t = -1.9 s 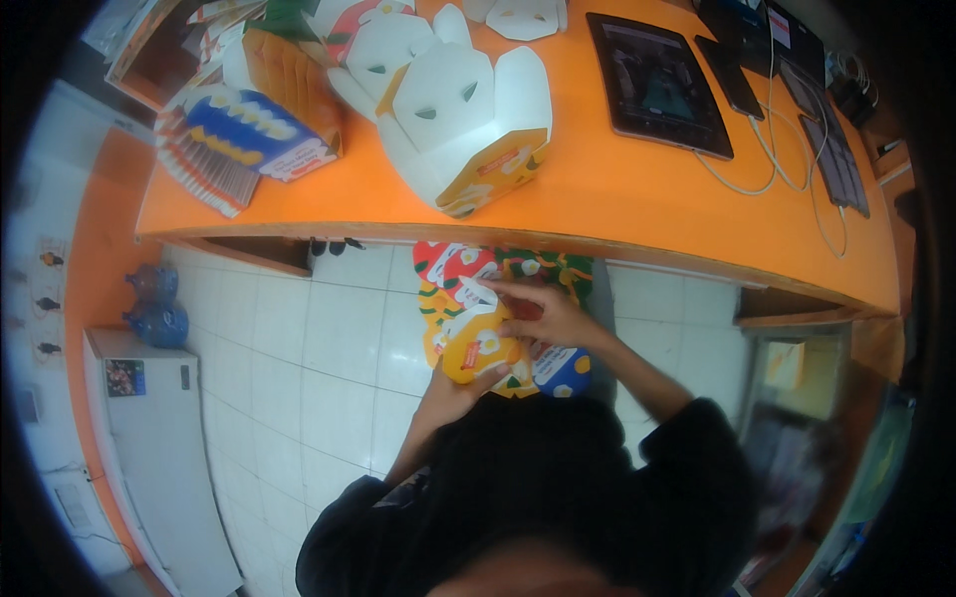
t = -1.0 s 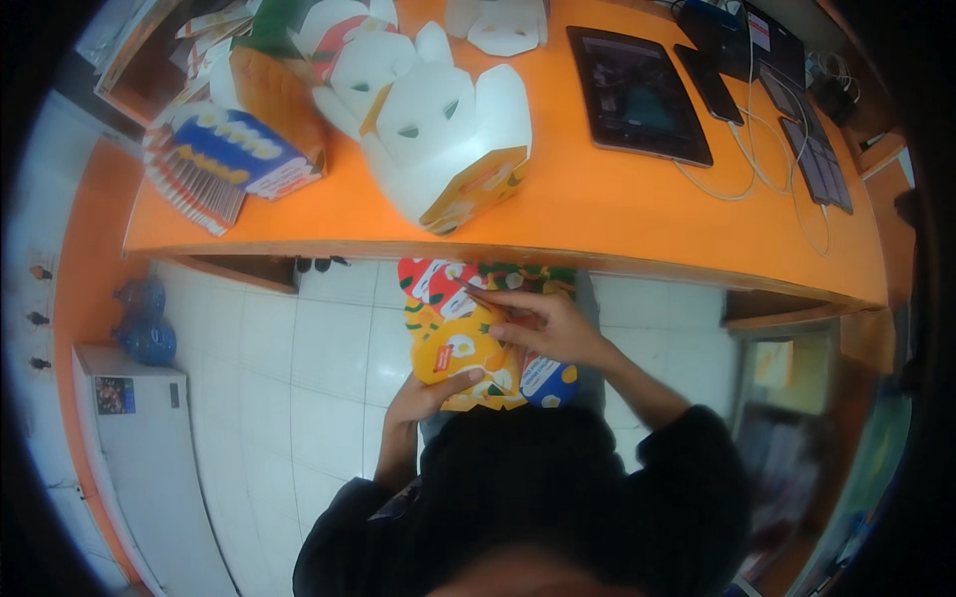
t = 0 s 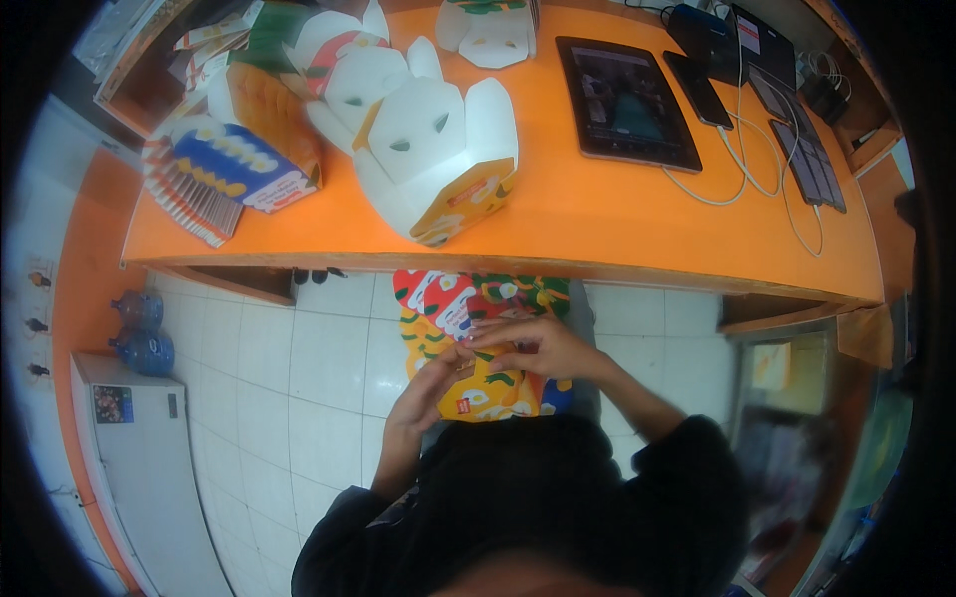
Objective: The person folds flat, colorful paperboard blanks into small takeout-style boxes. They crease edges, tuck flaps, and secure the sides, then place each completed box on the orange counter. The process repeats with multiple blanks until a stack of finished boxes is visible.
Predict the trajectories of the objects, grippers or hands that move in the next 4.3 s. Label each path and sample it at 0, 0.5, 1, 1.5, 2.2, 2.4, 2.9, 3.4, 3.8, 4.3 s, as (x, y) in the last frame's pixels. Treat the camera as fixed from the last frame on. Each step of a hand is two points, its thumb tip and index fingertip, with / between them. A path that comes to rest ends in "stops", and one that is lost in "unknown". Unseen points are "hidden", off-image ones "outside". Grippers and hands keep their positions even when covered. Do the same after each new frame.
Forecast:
colorful paperboard takeout box: (485, 385) (492, 375) (490, 373) (482, 374) (485, 351) (482, 357) (485, 351) (488, 378) stops
left hand: (441, 364)/(470, 349) (476, 363)/(476, 349) (477, 345)/(479, 337) (468, 339)/(457, 349) (475, 351)/(473, 336) (470, 347)/(470, 333) (480, 348)/(476, 321) (474, 351)/(476, 332) (469, 340)/(475, 326) (466, 341)/(469, 330)
right hand: (492, 370)/(472, 346) (491, 360)/(482, 321) (490, 346)/(481, 333) (486, 341)/(487, 331) (506, 316)/(509, 309) (503, 321)/(501, 306) (504, 320)/(497, 300) (513, 346)/(500, 343) (505, 359)/(490, 337) (503, 348)/(497, 321)

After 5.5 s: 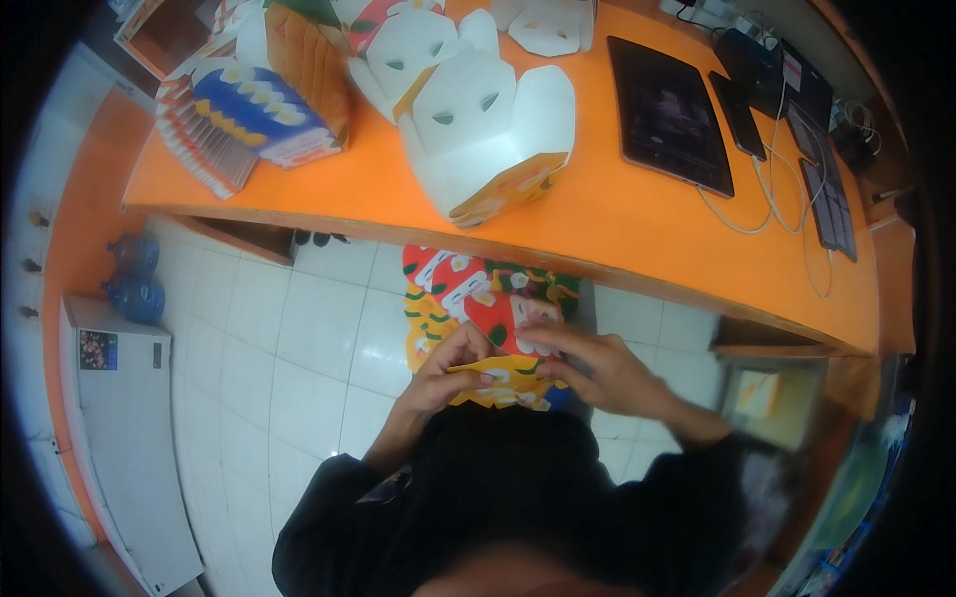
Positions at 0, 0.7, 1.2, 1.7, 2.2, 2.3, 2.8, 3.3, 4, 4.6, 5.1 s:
colorful paperboard takeout box: (505, 366) (507, 387) (564, 372) (556, 288) (465, 161) (452, 161) stops
colorful paperboard takeout box: (478, 298) (478, 298) (478, 298) (478, 298) (478, 298) (478, 298) (478, 298) (478, 298) (478, 298) (489, 342) (375, 329)
left hand: (485, 380)/(477, 357) (504, 390)/(500, 370) (499, 441)/(473, 337) (505, 362)/(475, 274) (473, 243)/(394, 179) (465, 242)/(383, 184) (455, 324)/(431, 286) (462, 313)/(439, 274) (486, 329)/(462, 285) (428, 264)/(416, 253) (320, 294)/(321, 296)
right hand: (540, 378)/(521, 331) (529, 419)/(495, 307) (579, 412)/(663, 268) (562, 366)/(621, 252) (530, 229)/(545, 154) (524, 224)/(537, 158) (532, 273)/(532, 262) (519, 301)/(524, 268) (527, 300)/(535, 270) (516, 298)/(527, 261) (509, 300)/(527, 260)

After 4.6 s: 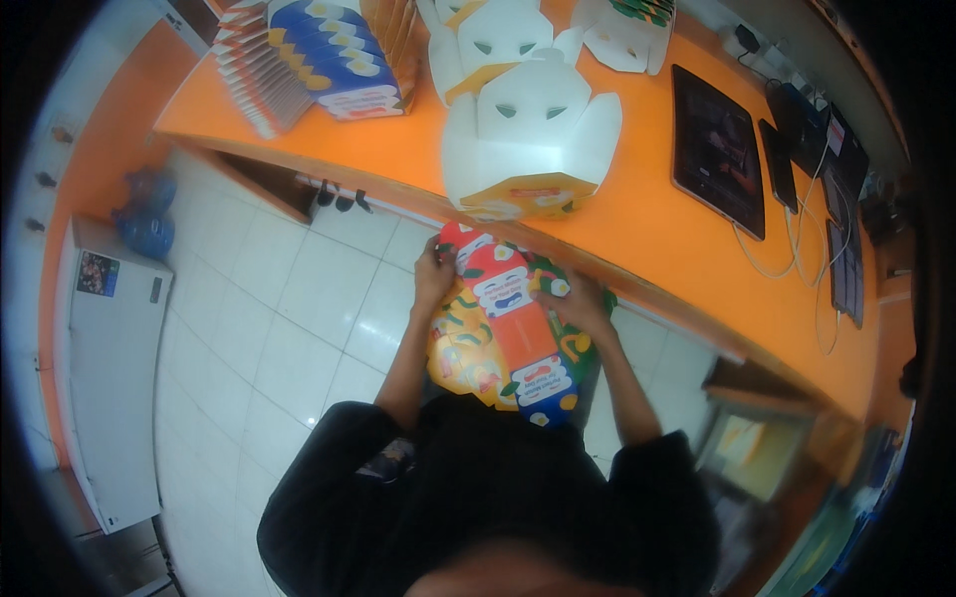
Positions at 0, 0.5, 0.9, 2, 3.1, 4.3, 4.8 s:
colorful paperboard takeout box: (517, 331) (415, 276) (346, 352) (531, 426) (523, 349) (693, 377) (697, 378)
left hand: (454, 247)/(444, 235) (342, 255)/(342, 258) (236, 315)/(235, 304) (497, 378)/(520, 320) (453, 278)/(461, 274) (526, 344)/(516, 293) (557, 354)/(551, 297)
right hand: (535, 297)/(552, 263) (528, 297)/(552, 263) (517, 298)/(538, 260) (581, 323)/(620, 265) (580, 322)/(576, 316) (758, 358)/(726, 363) (755, 355)/(724, 354)

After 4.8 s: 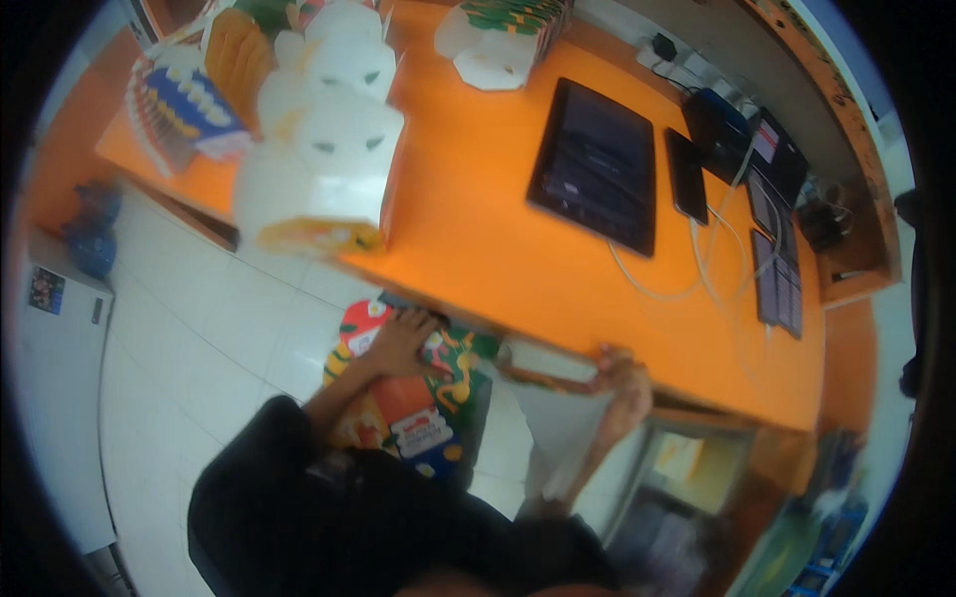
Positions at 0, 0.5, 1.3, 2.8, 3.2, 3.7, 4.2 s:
colorful paperboard takeout box: (556, 410) (432, 415) (335, 380) (338, 363) (352, 400) (354, 393) (358, 392)
left hand: (444, 381)/(439, 324) (405, 441)/(409, 392) (266, 356)/(344, 345) (328, 397)/(341, 371) (340, 423)/(357, 391) (343, 418)/(363, 386) (348, 379)/(363, 366)
right hand: (637, 383)/(603, 381) (513, 384)/(505, 385) (409, 418)/(396, 408) (337, 415)/(376, 323) (379, 379)/(399, 308) (390, 382)/(401, 329) (401, 377)/(395, 356)

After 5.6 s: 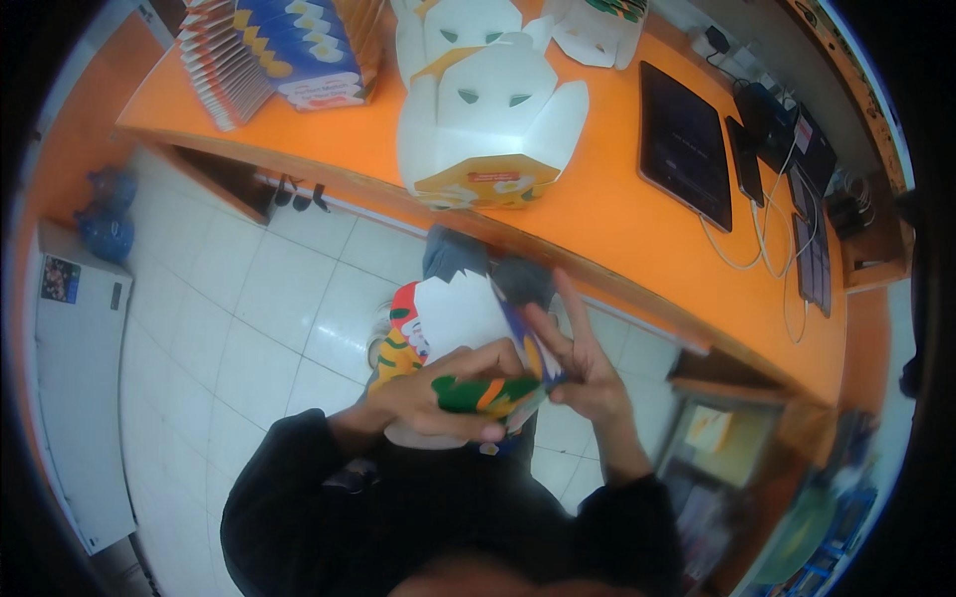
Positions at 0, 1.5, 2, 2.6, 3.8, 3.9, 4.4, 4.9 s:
colorful paperboard takeout box: (485, 351) (489, 365) (477, 394) (469, 352) (448, 325) (449, 323) (458, 333) (457, 327)
left hand: (499, 434)/(510, 389) (482, 386)/(496, 348) (472, 388)/(487, 367) (460, 348)/(467, 337) (446, 350)/(450, 323) (448, 354)/(454, 322) (446, 366)/(455, 329) (488, 403)/(488, 340)
right hand: (549, 395)/(559, 277) (513, 345)/(551, 273) (505, 388)/(507, 364) (514, 374)/(505, 370) (494, 342)/(510, 339) (494, 347)/(511, 342) (502, 367)/(527, 311) (468, 383)/(498, 312)

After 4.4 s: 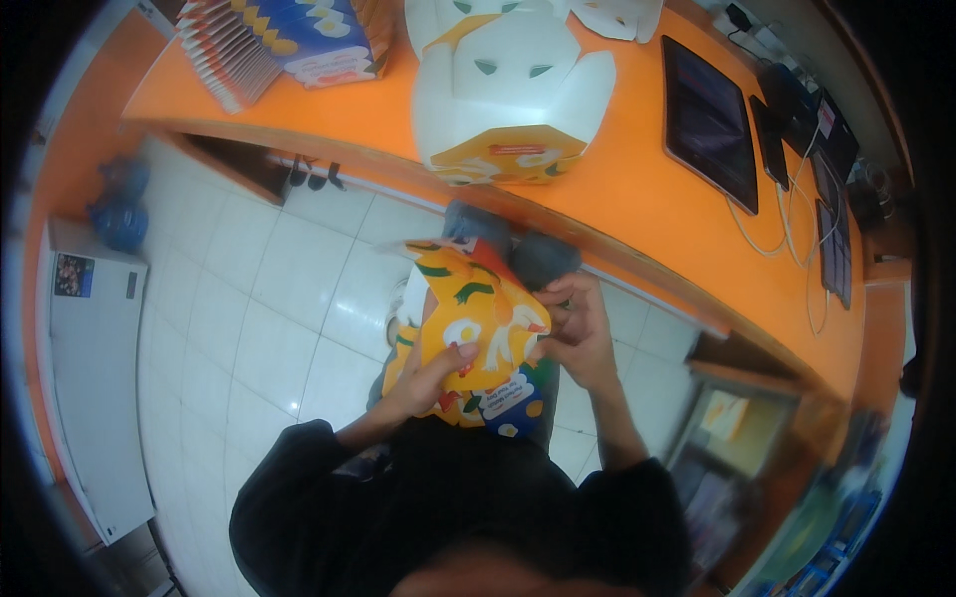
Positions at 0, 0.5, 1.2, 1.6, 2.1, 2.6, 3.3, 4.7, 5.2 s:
colorful paperboard takeout box: (478, 313) (477, 306) (491, 325) (485, 355) (496, 342) (499, 349) (478, 376) (607, 310) (691, 212)
left hand: (465, 348)/(474, 309) (508, 386)/(508, 320) (483, 384)/(504, 331) (474, 379)/(509, 308) (499, 332)/(482, 294) (497, 317)/(490, 292) (507, 348)/(493, 305) (534, 388)/(534, 277) (474, 216)/(382, 86)
right hand: (523, 349)/(549, 291) (487, 364)/(518, 291) (524, 326)/(528, 271) (517, 346)/(512, 323) (540, 314)/(529, 305) (551, 319)/(528, 318) (506, 379)/(519, 297) (618, 354)/(674, 292) (659, 275)/(776, 247)

